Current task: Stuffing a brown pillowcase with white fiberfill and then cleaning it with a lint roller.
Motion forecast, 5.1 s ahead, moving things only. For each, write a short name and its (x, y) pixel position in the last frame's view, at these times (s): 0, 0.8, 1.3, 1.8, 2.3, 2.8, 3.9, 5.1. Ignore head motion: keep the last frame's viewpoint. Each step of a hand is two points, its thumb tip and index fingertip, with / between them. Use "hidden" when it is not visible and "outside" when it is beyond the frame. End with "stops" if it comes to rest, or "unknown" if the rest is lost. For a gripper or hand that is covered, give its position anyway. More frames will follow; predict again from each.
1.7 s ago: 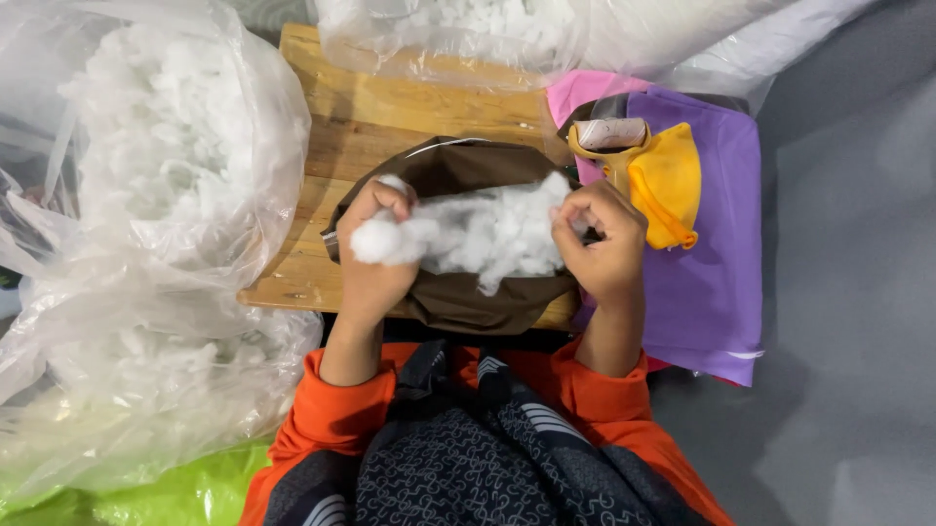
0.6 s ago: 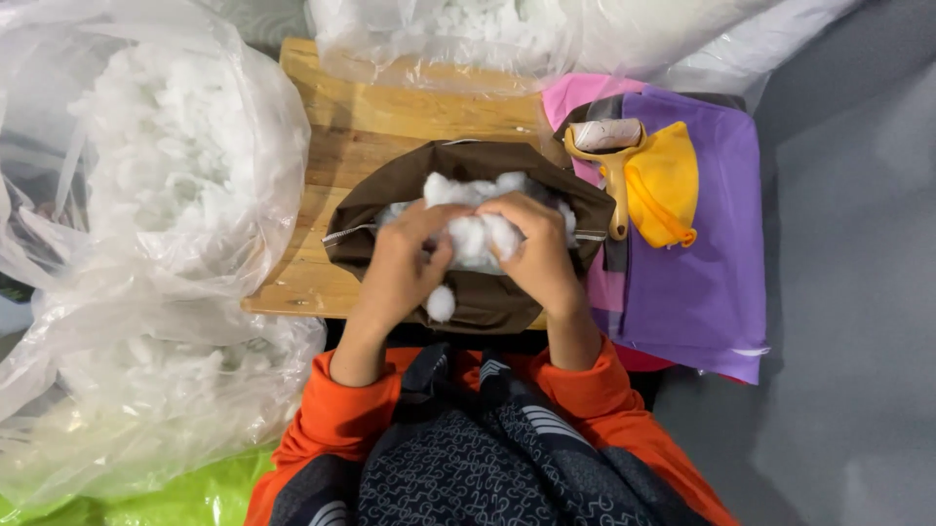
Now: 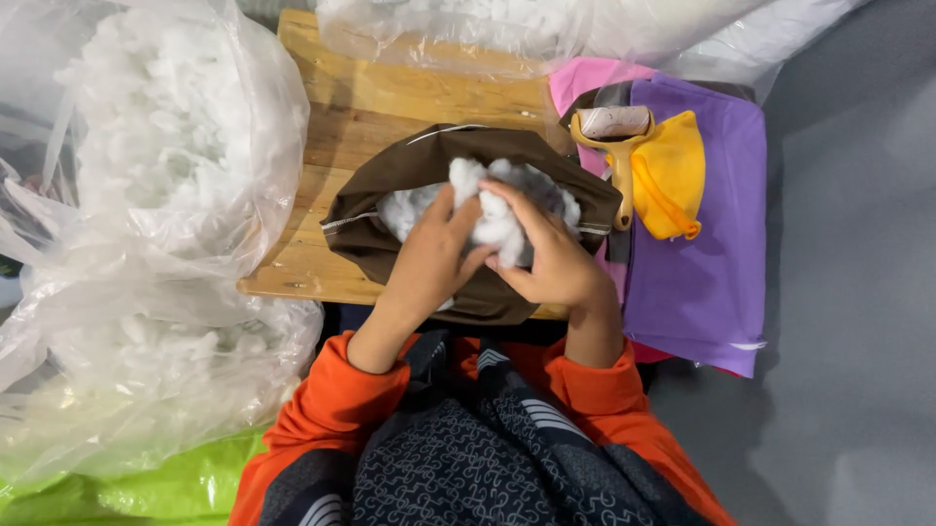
brown pillowcase: (468, 225) (468, 225) (468, 225) (448, 213) (457, 212) (462, 191) (475, 203) (474, 209)
handful of white fiberfill: (490, 212) (497, 207) (489, 196) (474, 201) hidden hidden hidden hidden
left hand: (487, 250)/(481, 202) (405, 224)/(438, 187) (476, 217)/(488, 182) (451, 217)/(450, 192) (307, 185)/(301, 184) (342, 206)/(340, 183) (347, 193)/(281, 131) (438, 244)/(414, 179)
right hand: (489, 259)/(483, 182) (456, 307)/(448, 305) (494, 210)/(486, 205) (491, 194)/(511, 166) (639, 160)/(630, 160) (609, 170)/(617, 164) (639, 202)/(647, 177) (496, 207)/(501, 150)

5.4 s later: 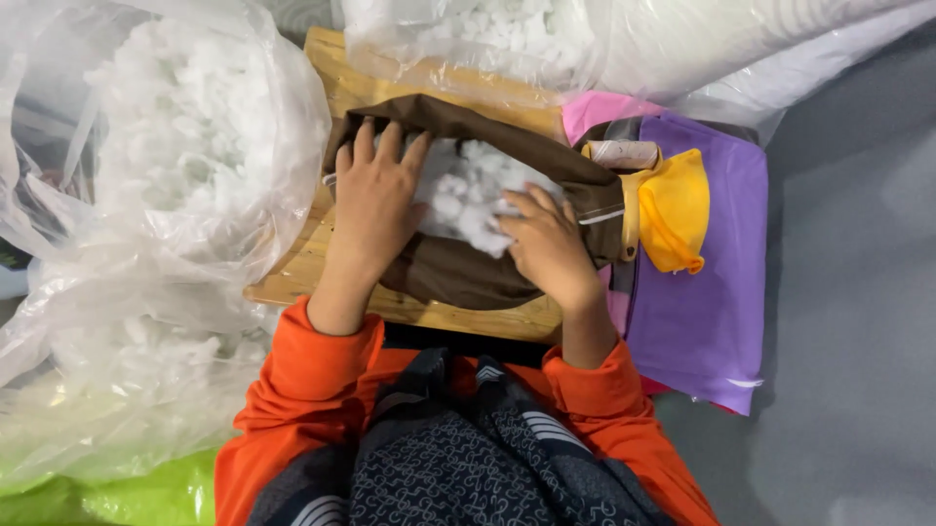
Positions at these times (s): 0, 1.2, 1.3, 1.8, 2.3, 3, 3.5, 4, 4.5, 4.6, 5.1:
handful of white fiberfill: hidden hidden hidden (108, 97) (87, 123) (173, 145) (365, 200) (447, 190) (440, 178) (439, 175) (466, 183)
left hand: (419, 211)/(425, 138) (118, 196)/(58, 185) (132, 204)/(82, 193) (69, 187)/(33, 158) (85, 150)/outside (148, 141)/(53, 116) (392, 348)/(281, 132) (384, 128)/(395, 133) (416, 131)/(411, 115) (428, 131)/(409, 114) (451, 173)/(434, 129)
right hand: (515, 248)/(500, 232) (147, 224)/(90, 169) (170, 226)/(144, 199) (97, 116)/(100, 113) (137, 202)/(89, 136) (232, 176)/(244, 147) (338, 277)/(361, 234) (540, 220)/(532, 200) (557, 196)/(531, 165) (497, 216)/(490, 180) (562, 191)/(548, 183)

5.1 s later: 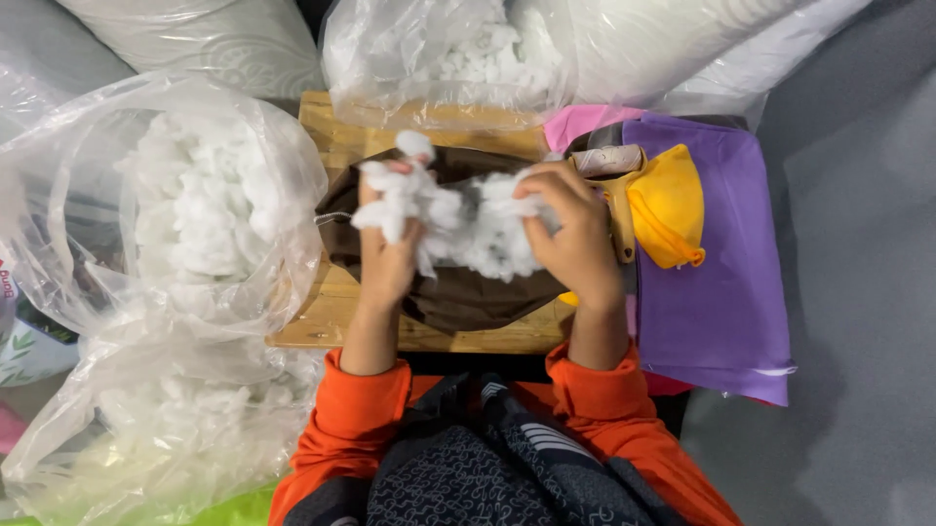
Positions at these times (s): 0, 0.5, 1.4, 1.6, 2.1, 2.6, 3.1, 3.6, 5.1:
brown pillowcase: (462, 241) (462, 241) (462, 241) (462, 241) (462, 241) (459, 241) (489, 220) (487, 303) (470, 250)
handful of white fiberfill: (446, 212) (432, 210) (448, 220) (456, 224) (466, 235) (465, 229) hidden hidden hidden
left hand: (424, 205)/(405, 168) (443, 213)/(422, 185) (425, 229)/(434, 214) (402, 229)/(405, 167) (422, 247)/(423, 196) (340, 236)/(312, 207) (273, 210)/(293, 167) (242, 313)/(249, 242) (501, 409)/(479, 403)
right hand: (534, 206)/(517, 201) (459, 233)/(460, 200) (490, 210)/(477, 215) (522, 210)/(504, 202) (486, 227)/(462, 194) (591, 206)/(579, 210) (714, 178)/(681, 163) (739, 266)/(764, 265) (557, 365)/(567, 334)

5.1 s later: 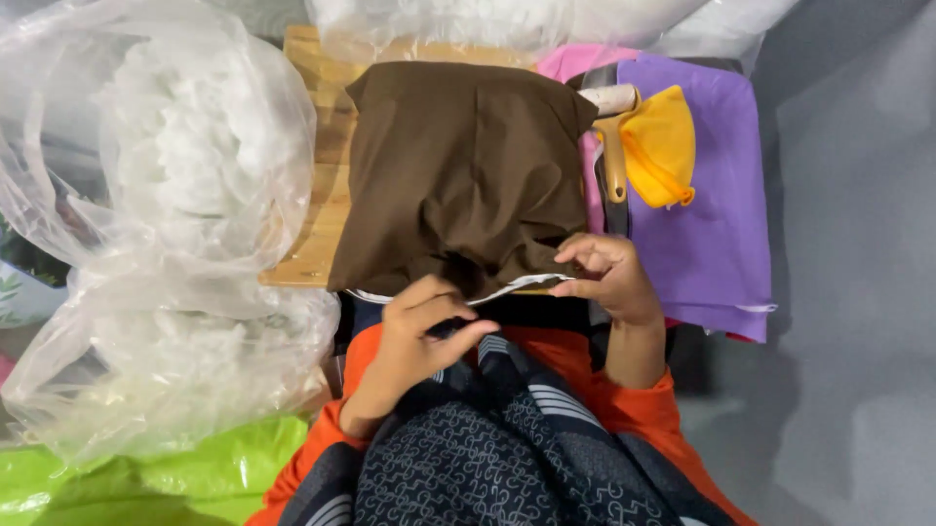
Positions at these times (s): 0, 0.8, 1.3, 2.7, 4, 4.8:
brown pillowcase: (465, 178) (464, 194) (465, 197) (475, 224) (471, 143) (469, 183)
left hand: (496, 324)/(475, 319) (506, 315)/(504, 308) (535, 321)/(517, 303) (426, 132)/(389, 125) (414, 191)/(382, 177) (414, 179)/(358, 129)
right hand: (550, 293)/(560, 263) (515, 303)/(505, 298) (529, 297)/(525, 300) (516, 184)/(534, 132) (602, 202)/(616, 122) (520, 187)/(532, 160)

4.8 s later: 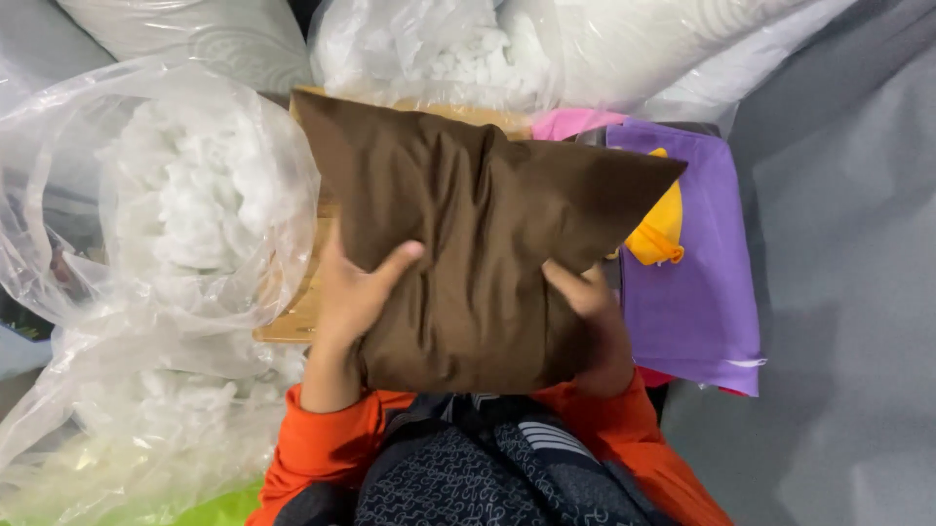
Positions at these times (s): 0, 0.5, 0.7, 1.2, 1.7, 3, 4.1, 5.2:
brown pillowcase: (471, 245) (395, 238) (407, 237) (462, 241) (457, 231) (454, 240) (449, 219) (449, 219)
left hand: (419, 244)/(365, 195) (435, 215)/(400, 156) (410, 232)/(410, 200) (341, 186)/(342, 146) (442, 191)/(428, 146) (449, 258)/(416, 217) (293, 265)/(321, 250) (447, 197)/(428, 160)
right hand: (521, 252)/(531, 224) (483, 238)/(490, 181) (427, 227)/(421, 189) (519, 213)/(545, 167) (461, 176)/(466, 148) (473, 279)/(481, 239) (616, 251)/(589, 232) (473, 195)/(479, 161)

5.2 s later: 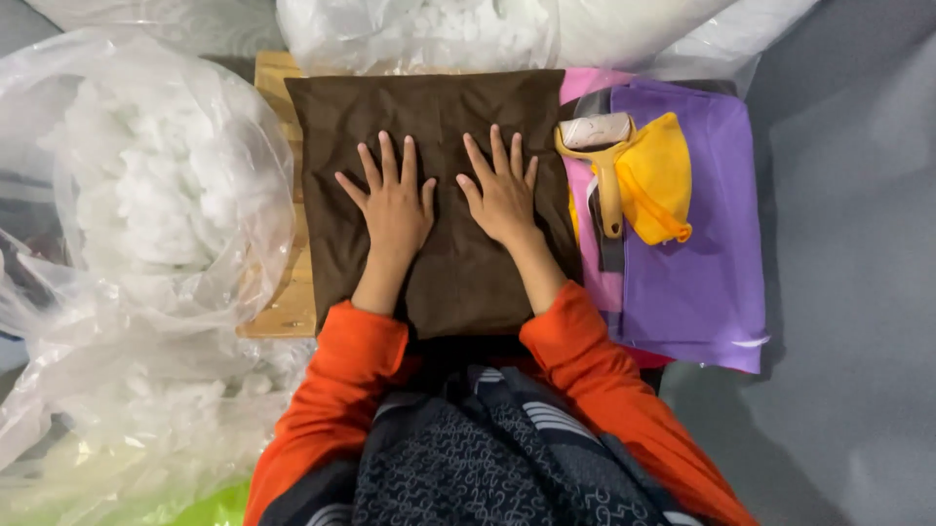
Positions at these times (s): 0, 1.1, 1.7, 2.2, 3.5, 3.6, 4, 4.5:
lint roller with tan handle: (601, 156) (582, 137) (335, 115) (487, 298) (436, 161) (441, 181) (413, 248) (486, 266)
left hand: (432, 180)/(409, 138) (386, 248)/(325, 214) (392, 251)/(337, 221) (333, 257)/(302, 231) outside/(533, 522) (437, 522)/(514, 518) (412, 489)/(459, 522) (439, 259)/(412, 208)
right hand: (460, 176)/(466, 137) (593, 186)/(607, 142) (344, 144)/(335, 114) (524, 312)/(498, 289) (454, 190)/(450, 159) (457, 203)/(452, 173) (435, 278)/(430, 256) (525, 291)/(502, 261)

